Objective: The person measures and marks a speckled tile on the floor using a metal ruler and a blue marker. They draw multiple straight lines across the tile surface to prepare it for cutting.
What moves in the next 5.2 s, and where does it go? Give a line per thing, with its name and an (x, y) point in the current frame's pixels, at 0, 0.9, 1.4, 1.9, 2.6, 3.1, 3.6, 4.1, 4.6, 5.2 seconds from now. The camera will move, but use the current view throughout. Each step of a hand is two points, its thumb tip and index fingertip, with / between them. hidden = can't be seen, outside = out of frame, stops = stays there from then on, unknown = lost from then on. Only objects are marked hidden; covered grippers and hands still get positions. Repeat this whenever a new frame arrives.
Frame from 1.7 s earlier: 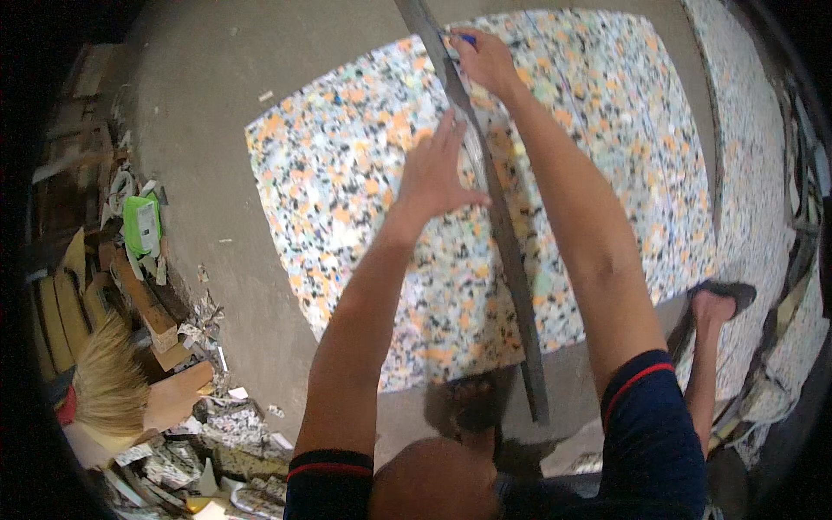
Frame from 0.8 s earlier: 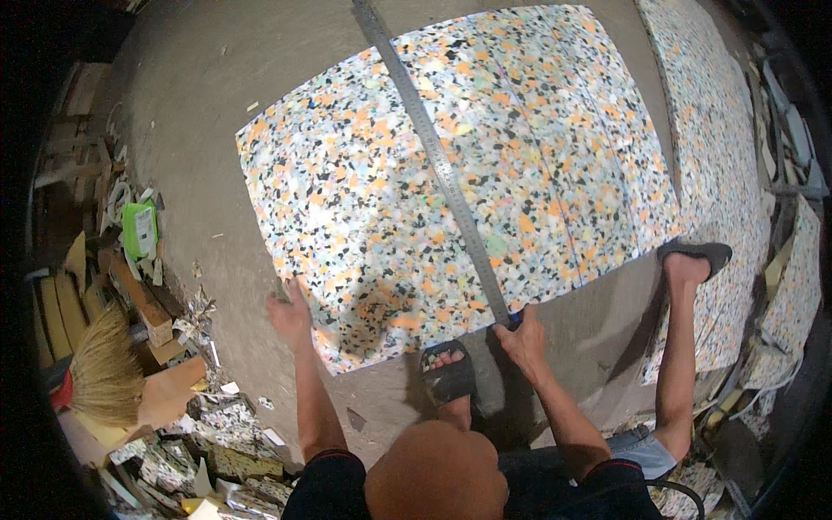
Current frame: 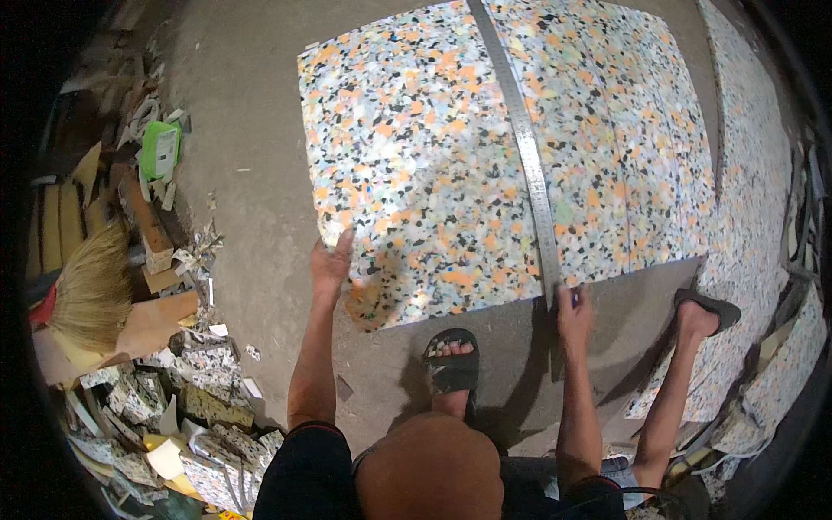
long metal ruler: (530, 162) (555, 153) (473, 149) (458, 150) (468, 174) (468, 176) (469, 176) (471, 177) (463, 151) (457, 136)
blue marker pen: (575, 298) (576, 274) (512, 344) (522, 342) (515, 333) (514, 333) (515, 335) (517, 335) (533, 324) (455, 34)
left hand: (348, 235)/(337, 243) (372, 205)/(344, 205) (426, 91)/(402, 71) (432, 89)/(413, 63) (432, 111)/(406, 57) (433, 117)/(409, 57) (433, 117)/(410, 58) (433, 115)/(409, 57) (447, 121)/(421, 64) (446, 130)/(418, 74)
right hand: (558, 295)/(566, 298) (567, 271)/(583, 265) (507, 331)/(521, 322) (516, 337)/(529, 323) (513, 334)/(528, 300) (510, 336)/(523, 300) (510, 334)/(522, 302) (512, 335)/(525, 301) (528, 319)/(540, 297) (444, 35)/(446, 29)

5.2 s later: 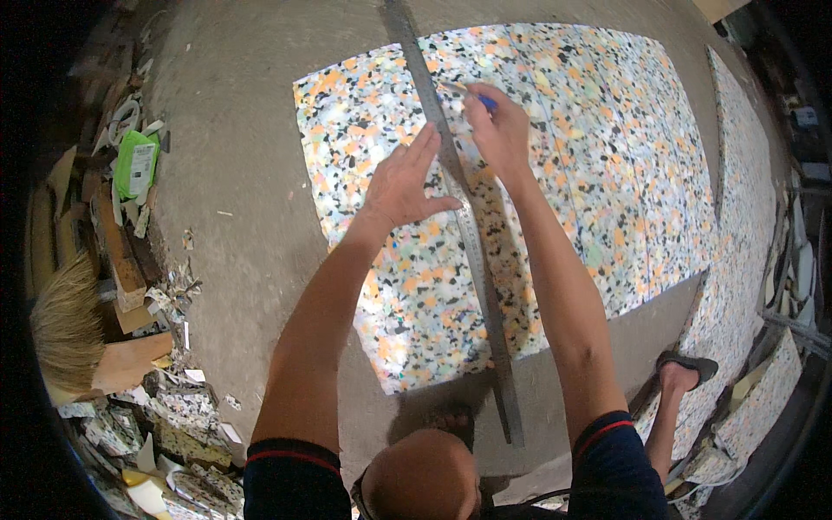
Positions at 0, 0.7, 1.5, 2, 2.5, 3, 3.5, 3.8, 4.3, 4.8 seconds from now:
long metal ruler: (464, 214) (474, 214) (465, 246) (466, 244) (468, 249) (469, 229) (463, 211) (468, 212) (458, 219) (434, 210)
blue marker pen: (481, 99) (448, 55) (522, 376) (529, 333) (533, 364) (511, 224) (460, 51) (447, 46) (491, 178) (543, 389)
left hand: (453, 206)/(430, 136) (452, 206)/(433, 139) (447, 192)/(431, 123) (445, 190)/(429, 121) (445, 192)/(430, 125) (456, 199)/(437, 134) (453, 204)/(432, 135) (452, 207)/(433, 138) (451, 200)/(431, 134) (445, 183)/(426, 123)
right hand: (470, 100)/(471, 89) (444, 59)/(438, 48) (528, 390)/(525, 372) (522, 337)/(528, 336) (524, 361)/(524, 344) (498, 231)/(512, 241) (446, 50)/(445, 44) (436, 47)/(437, 40) (486, 183)/(476, 165) (530, 399)/(538, 387)

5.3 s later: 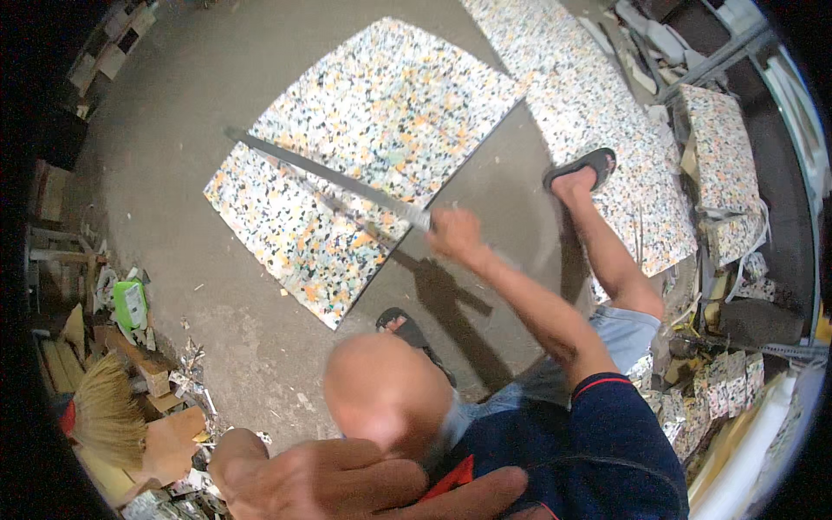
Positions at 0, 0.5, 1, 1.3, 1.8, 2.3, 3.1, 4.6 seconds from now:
speckled foam tile with marked lines: (364, 156) (364, 156) (364, 156) (355, 130) (347, 140) (307, 194) (375, 177) (375, 177)
long metal ruler: (358, 188) (633, 119) (589, 176) stops
blue marker pen: hidden hidden hidden hidden hidden hidden (607, 397) (506, 279)
left hand: (448, 518)/(466, 497) outside (323, 309)/(327, 314) (325, 290)/(329, 296) (290, 284)/(284, 281) (248, 334)/(247, 327) (425, 299)/(441, 297) (410, 225)/(410, 207)
right hand: (437, 237)/(441, 229) (694, 253)/(705, 251) (574, 335)/(578, 336) (569, 319)/(568, 319) (553, 263)/(554, 265) (638, 174)/(636, 171) (619, 307)/(624, 292) (569, 282)/(572, 274)

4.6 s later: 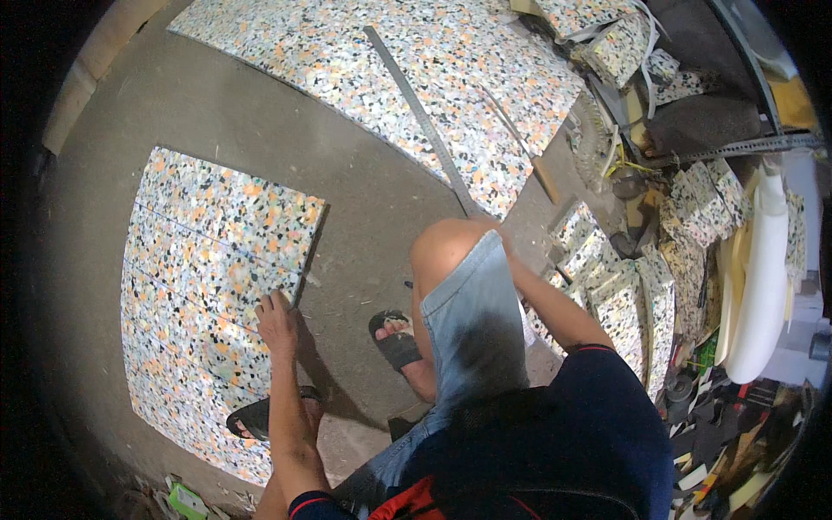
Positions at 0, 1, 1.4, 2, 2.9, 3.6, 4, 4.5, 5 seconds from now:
long knife with wooden handle: (525, 148) (506, 143) (373, 64) (235, 196) (225, 209) (213, 203) (198, 192) (200, 192) (206, 193)
left hand: (289, 308)/(275, 294) (356, 325)/(346, 307) (268, 252)/(259, 242) (183, 180)/(173, 178) (174, 177)/(173, 184) (175, 175)/(173, 179) (176, 174)/(174, 179) (177, 175)/(172, 175) (171, 170)/(166, 170)
right hand: (477, 234)/(475, 222) (513, 188)/(517, 167) (412, 125)/(401, 91) (265, 230)/(247, 197) (264, 237)/(237, 213) (242, 225)/(220, 203) (230, 214)/(208, 192) (233, 215)/(210, 193) (240, 217)/(217, 197)

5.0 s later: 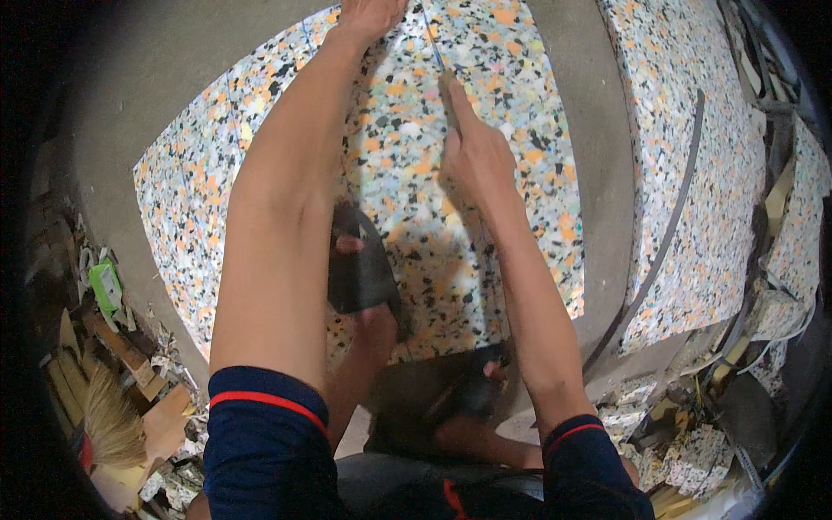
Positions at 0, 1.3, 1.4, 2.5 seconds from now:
long knife with wooden handle: (442, 65) (466, 185) (466, 183) (476, 220)
left hand: outside (388, 30)/outside (389, 29)/outside (376, 11)/outside
right hand: (461, 140)/(455, 88) (482, 258)/(483, 203) (482, 262)/(484, 208) (490, 298)/(495, 252)

